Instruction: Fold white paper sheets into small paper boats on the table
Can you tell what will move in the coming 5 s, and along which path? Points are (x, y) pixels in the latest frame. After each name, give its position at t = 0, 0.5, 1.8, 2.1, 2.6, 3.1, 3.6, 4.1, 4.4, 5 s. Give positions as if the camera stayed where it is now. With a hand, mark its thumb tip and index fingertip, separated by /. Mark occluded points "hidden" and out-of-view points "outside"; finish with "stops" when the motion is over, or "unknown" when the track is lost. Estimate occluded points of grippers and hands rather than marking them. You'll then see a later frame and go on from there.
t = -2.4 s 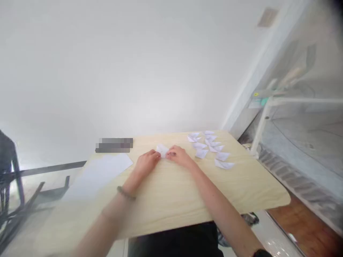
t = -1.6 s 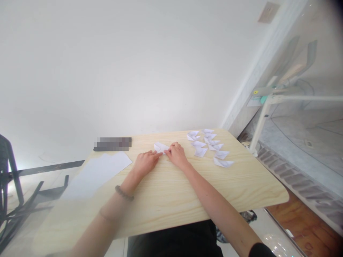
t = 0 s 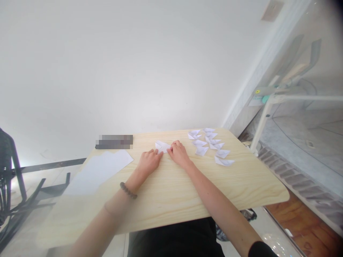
left hand: (160, 158)/(163, 155) (160, 158)/(163, 155) (159, 159)/(164, 156) (158, 158)/(162, 157) (159, 159)/(162, 158) (160, 159)/(163, 159) (159, 156)/(160, 149) stops
right hand: (169, 150)/(171, 151) (169, 152)/(171, 147) (165, 153)/(170, 148) (166, 153)/(170, 147) (167, 152)/(170, 147) (176, 149)/(172, 144) (165, 154)/(166, 147) (164, 158)/(166, 148) (164, 158)/(166, 147) (167, 156)/(165, 150)

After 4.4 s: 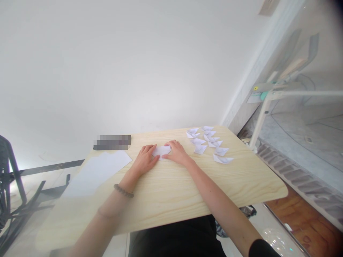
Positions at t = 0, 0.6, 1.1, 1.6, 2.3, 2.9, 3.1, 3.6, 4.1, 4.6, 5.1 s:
left hand: (158, 157)/(158, 146) (159, 157)/(159, 146) (158, 156)/(160, 150) (159, 156)/(161, 153) (160, 157)/(163, 154) (156, 154)/(155, 157) (154, 154)/(153, 157) (157, 156)/(159, 152) (158, 156)/(160, 151) (157, 153)/(152, 141) (157, 154)/(154, 144)
right hand: (163, 157)/(165, 147) (166, 155)/(164, 150) (166, 154)/(164, 151) (166, 154)/(166, 152) (164, 153)/(162, 153) (168, 150)/(168, 154) (169, 150)/(168, 153) (164, 154)/(164, 151) (166, 154)/(165, 153) (165, 151)/(165, 144) (162, 154)/(163, 149)

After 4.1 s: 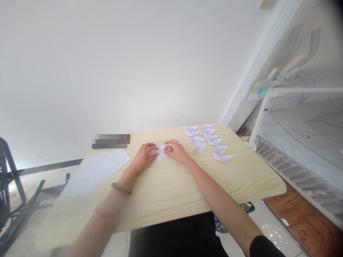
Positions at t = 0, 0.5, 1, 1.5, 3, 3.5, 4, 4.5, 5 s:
left hand: (157, 154)/(159, 149) (156, 151)/(151, 139) (157, 152)/(153, 142) (156, 152)/(155, 143) (155, 150)/(154, 147) (153, 149)/(153, 144) (153, 148)/(153, 146) (156, 151)/(154, 146) (156, 152)/(154, 145)
right hand: (165, 152)/(164, 151) (164, 149)/(164, 142) (161, 152)/(162, 147) (164, 149)/(164, 143) (167, 150)/(162, 143) (166, 147)/(166, 150) (166, 148)/(164, 146) (164, 149)/(164, 149) (162, 153)/(163, 152)

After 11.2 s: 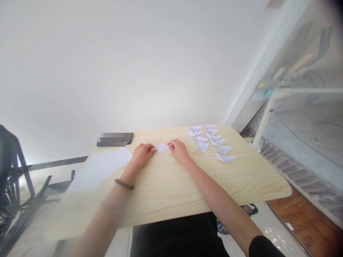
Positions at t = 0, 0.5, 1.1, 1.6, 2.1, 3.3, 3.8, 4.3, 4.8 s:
left hand: (156, 150)/(155, 150) (156, 150)/(157, 148) (157, 152)/(164, 151) (156, 153)/(165, 152) (157, 153)/(165, 152) (158, 152)/(161, 149) (156, 149)/(159, 147) (159, 151)/(161, 150) (154, 148)/(157, 146)
right hand: (170, 146)/(168, 145) (170, 145)/(166, 144) (170, 145)/(167, 145) (169, 145)/(168, 145) (170, 145)/(167, 145) (167, 146)/(167, 144) (164, 149)/(163, 148) (163, 150)/(161, 150) (166, 145)/(165, 146)

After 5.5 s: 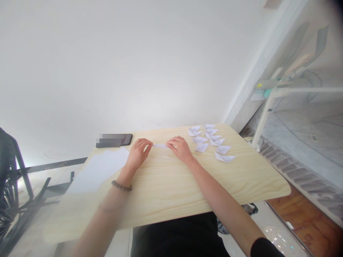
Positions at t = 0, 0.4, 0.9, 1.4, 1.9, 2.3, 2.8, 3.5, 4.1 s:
left hand: (151, 147)/(154, 145) (158, 151)/(161, 148) (156, 150)/(159, 150) (151, 147)/(153, 147) (154, 149)/(156, 148) (154, 149)/(156, 148) (151, 148)/(153, 146) (155, 150)/(156, 148) (157, 151)/(159, 150)

